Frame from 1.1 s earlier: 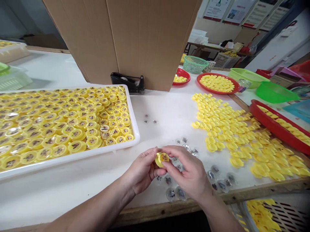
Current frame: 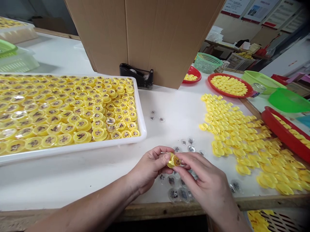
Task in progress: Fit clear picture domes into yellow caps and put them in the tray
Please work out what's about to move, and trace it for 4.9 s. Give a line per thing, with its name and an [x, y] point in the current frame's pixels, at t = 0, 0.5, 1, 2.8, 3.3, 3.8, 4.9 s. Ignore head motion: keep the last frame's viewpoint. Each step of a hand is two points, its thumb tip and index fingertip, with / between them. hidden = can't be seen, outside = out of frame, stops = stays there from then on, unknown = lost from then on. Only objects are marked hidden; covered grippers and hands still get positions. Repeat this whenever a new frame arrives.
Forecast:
yellow plastic cap: [173, 161] [173, 164] [172, 165] [171, 161] [166, 147] hidden hidden
yellow plastic cap: [203, 127] [203, 127] [203, 127] [203, 127] [203, 127] [203, 127] [189, 137]
left hand: [173, 154]/[174, 152] [174, 155]/[174, 157] [174, 155]/[174, 159] [177, 171]/[173, 162] [166, 150]/[169, 142] [127, 95]/[126, 89] [173, 146]/[173, 142]

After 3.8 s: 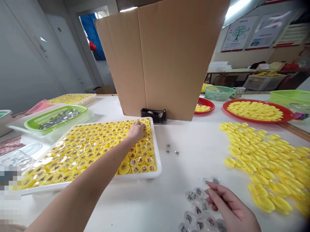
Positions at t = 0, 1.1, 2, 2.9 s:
yellow plastic cap: [230, 163] [211, 176] [184, 187] [190, 196]
left hand: [146, 132]/[146, 128] [188, 185]/[190, 181] [179, 178]/[184, 180] [188, 189]/[190, 189]
right hand: [211, 191]/[210, 186] [213, 178]/[215, 176] [199, 183]/[195, 181] [196, 201]/[190, 194]

